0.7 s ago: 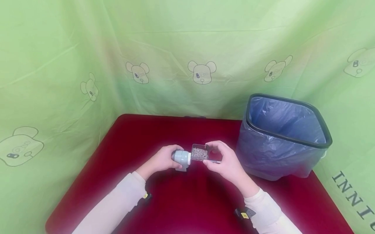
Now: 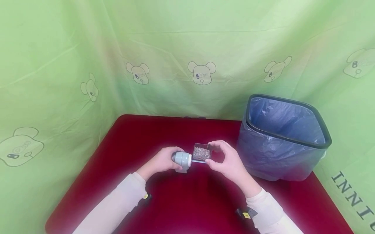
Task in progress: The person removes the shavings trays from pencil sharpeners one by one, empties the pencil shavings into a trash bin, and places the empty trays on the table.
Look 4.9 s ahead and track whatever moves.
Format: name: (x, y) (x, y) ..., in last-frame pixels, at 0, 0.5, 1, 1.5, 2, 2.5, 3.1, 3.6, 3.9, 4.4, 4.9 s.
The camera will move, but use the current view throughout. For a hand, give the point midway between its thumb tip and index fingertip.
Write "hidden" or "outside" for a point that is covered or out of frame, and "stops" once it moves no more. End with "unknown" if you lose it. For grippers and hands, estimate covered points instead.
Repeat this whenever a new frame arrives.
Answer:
clear plastic shavings tray: (202, 152) (205, 150) (205, 150) (205, 148) (206, 147) (207, 146) (209, 144) (209, 141) (208, 138) (208, 135) (211, 132)
right hand: (212, 154) (215, 152) (214, 152) (215, 151) (216, 148) (217, 148) (219, 146) (219, 142) (218, 140) (219, 136) (222, 134)

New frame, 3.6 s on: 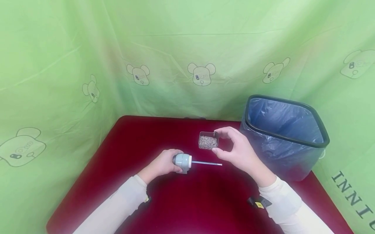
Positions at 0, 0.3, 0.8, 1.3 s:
clear plastic shavings tray: (209, 140) (208, 138) (208, 135) (211, 132)
right hand: (218, 142) (218, 139) (219, 136) (221, 134)

